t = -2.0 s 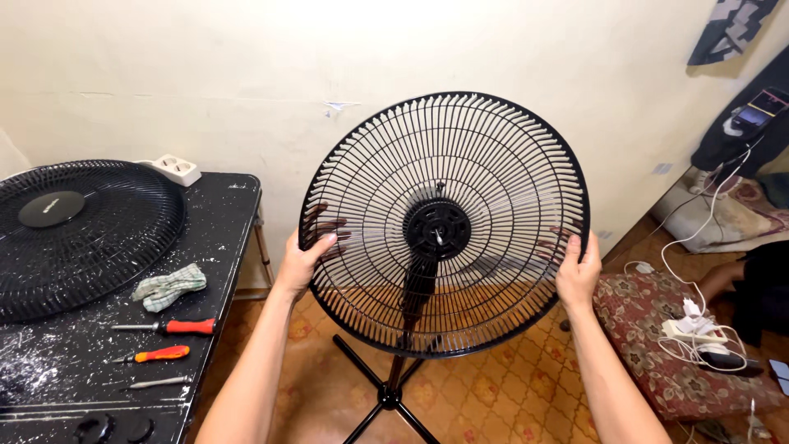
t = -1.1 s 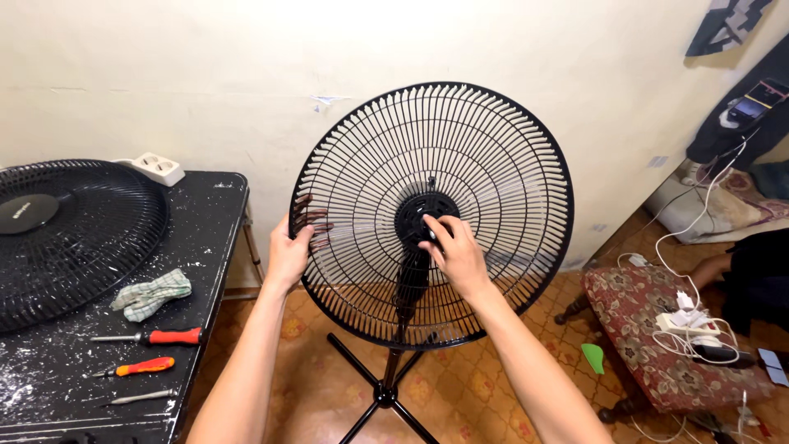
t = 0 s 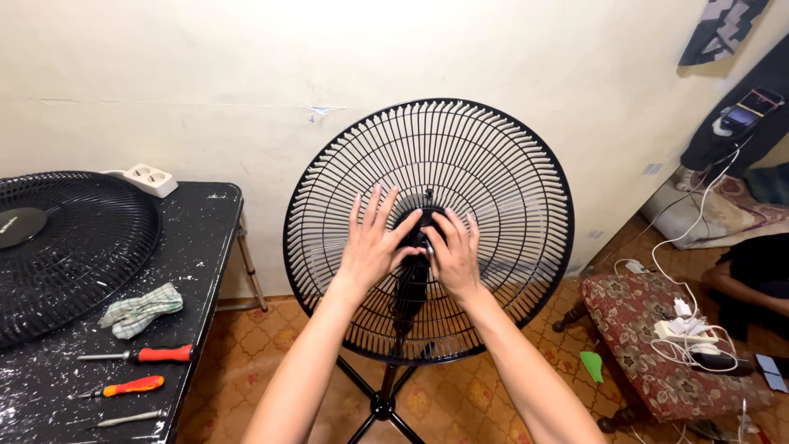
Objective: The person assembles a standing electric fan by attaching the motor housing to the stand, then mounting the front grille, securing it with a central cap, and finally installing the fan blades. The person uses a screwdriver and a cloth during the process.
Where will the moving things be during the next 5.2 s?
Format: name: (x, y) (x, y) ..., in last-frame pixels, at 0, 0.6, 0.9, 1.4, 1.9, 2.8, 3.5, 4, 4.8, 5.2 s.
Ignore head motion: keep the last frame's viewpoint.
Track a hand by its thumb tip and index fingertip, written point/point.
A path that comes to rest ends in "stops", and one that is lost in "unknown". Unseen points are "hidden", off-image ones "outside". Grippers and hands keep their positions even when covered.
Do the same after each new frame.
black standing fan with rear wire grille: (427, 232) (432, 234) (430, 242) (429, 251) (423, 240) (421, 240) (424, 236) (426, 236) (418, 237) (418, 237)
left hand: (418, 250)/(419, 210) (404, 245)/(416, 211) (269, 223)/(272, 221) (378, 242)/(386, 234) (371, 252)/(381, 245) (343, 299)/(356, 291) (395, 313)/(407, 304) (383, 311)/(395, 301) (264, 289)/(262, 280) (170, 310)/(173, 298)
right hand: (421, 247)/(427, 227) (421, 251)/(429, 232) (427, 259)/(433, 240) (428, 271)/(435, 251) (411, 268)/(426, 224) (418, 276)/(440, 223) (394, 266)/(436, 215) (403, 272)/(460, 218) (440, 305)/(440, 299) (375, 330)/(368, 318)

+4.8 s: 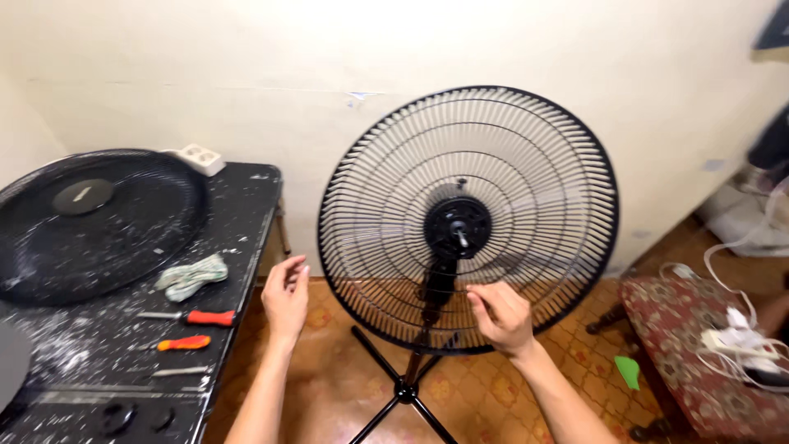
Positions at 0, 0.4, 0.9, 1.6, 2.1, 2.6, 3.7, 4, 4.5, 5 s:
black plastic ring nut: (117, 417) (117, 417) (125, 393) (138, 358) (329, 271) (495, 277) (482, 287) (481, 282) (455, 239) (455, 234)
left hand: (305, 268)/(303, 260) (224, 280)/(226, 269) (147, 383)/(143, 360) (175, 363)/(147, 326) (348, 291)/(333, 244) (496, 305)/(493, 253) (460, 286)/(470, 264) (454, 287)/(460, 264) (443, 257)/(437, 237) (442, 250)/(439, 227)
right hand: (474, 294)/(474, 288) (409, 313)/(403, 300) (357, 328)/(346, 314) (361, 325)/(349, 312) (420, 298)/(414, 282) (511, 294)/(513, 258) (479, 312)/(499, 270) (483, 306)/(489, 261) (459, 264)/(460, 227) (457, 254)/(459, 219)

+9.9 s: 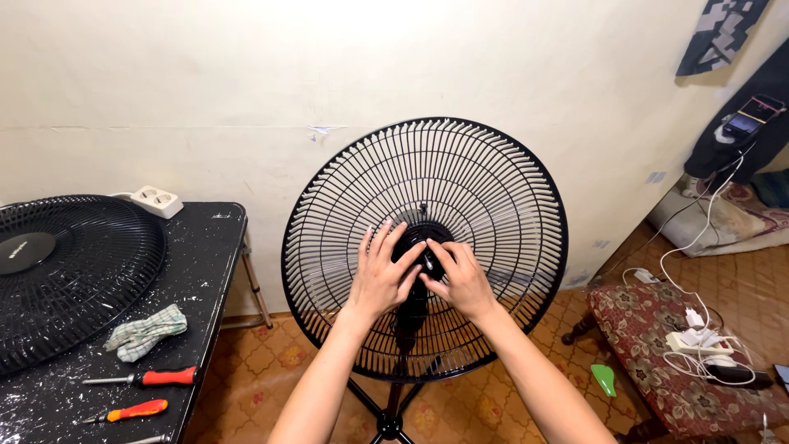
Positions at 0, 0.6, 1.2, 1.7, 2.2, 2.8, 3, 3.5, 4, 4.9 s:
left hand: (416, 269)/(422, 243) (419, 268)/(427, 241) (416, 255)/(411, 228) (327, 215)/(304, 193) (300, 217)/(295, 194) (318, 218)/(307, 194) (395, 266)/(400, 247) (427, 289)/(430, 263) (406, 274)/(407, 244) (408, 272)/(399, 244)
right hand: (426, 277)/(432, 241) (431, 274)/(437, 242) (432, 275)/(434, 243) (418, 272)/(431, 243) (420, 272)/(437, 244) (428, 271)/(439, 246) (430, 270)/(430, 238) (442, 274)/(438, 241) (445, 274)/(437, 243) (451, 278)/(445, 259)

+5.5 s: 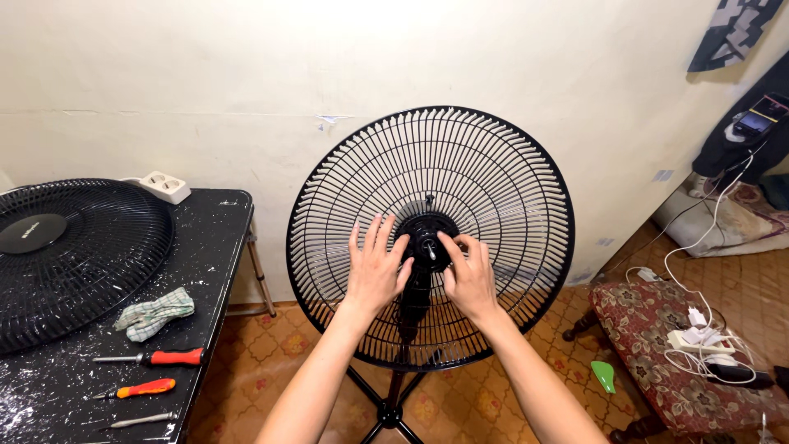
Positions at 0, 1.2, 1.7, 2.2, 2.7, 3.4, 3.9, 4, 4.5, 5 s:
left hand: (410, 261)/(403, 236) (311, 222)/(316, 212) (314, 223)/(321, 219) (309, 221)/(317, 221) (311, 223)/(317, 219) (313, 225)/(319, 222) (314, 227)/(319, 223) stops
right hand: (452, 270)/(444, 240) (414, 258)/(428, 227) (421, 262)/(426, 232) (412, 255)/(428, 229) (405, 247)/(428, 232) (410, 257)/(427, 232) (405, 244)/(431, 235) stops

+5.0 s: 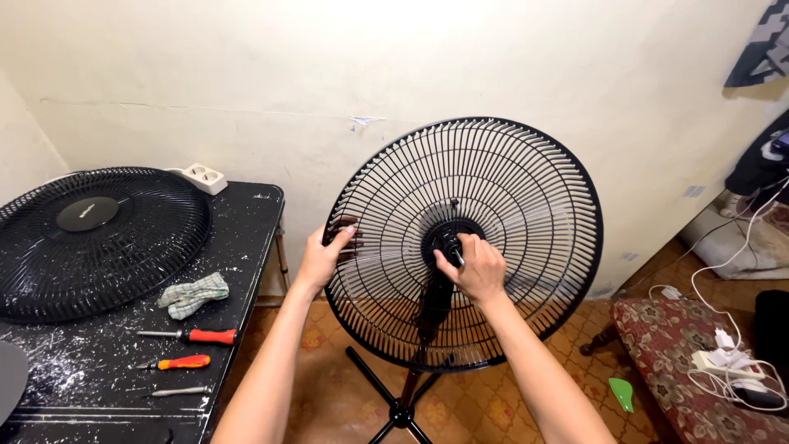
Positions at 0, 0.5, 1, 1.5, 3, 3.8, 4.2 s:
left hand: (351, 229)/(355, 224) (362, 235)/(365, 228) (354, 235)/(357, 228) (355, 236)/(357, 229) (285, 284)/(282, 285) (164, 381)/(159, 378) (150, 399)/(139, 404)
right hand: (437, 251)/(463, 237) (445, 249)/(470, 239) (445, 261)/(470, 237) (443, 264)/(462, 242) (403, 299)/(407, 292) (374, 307)/(378, 300) (371, 315)/(374, 302)

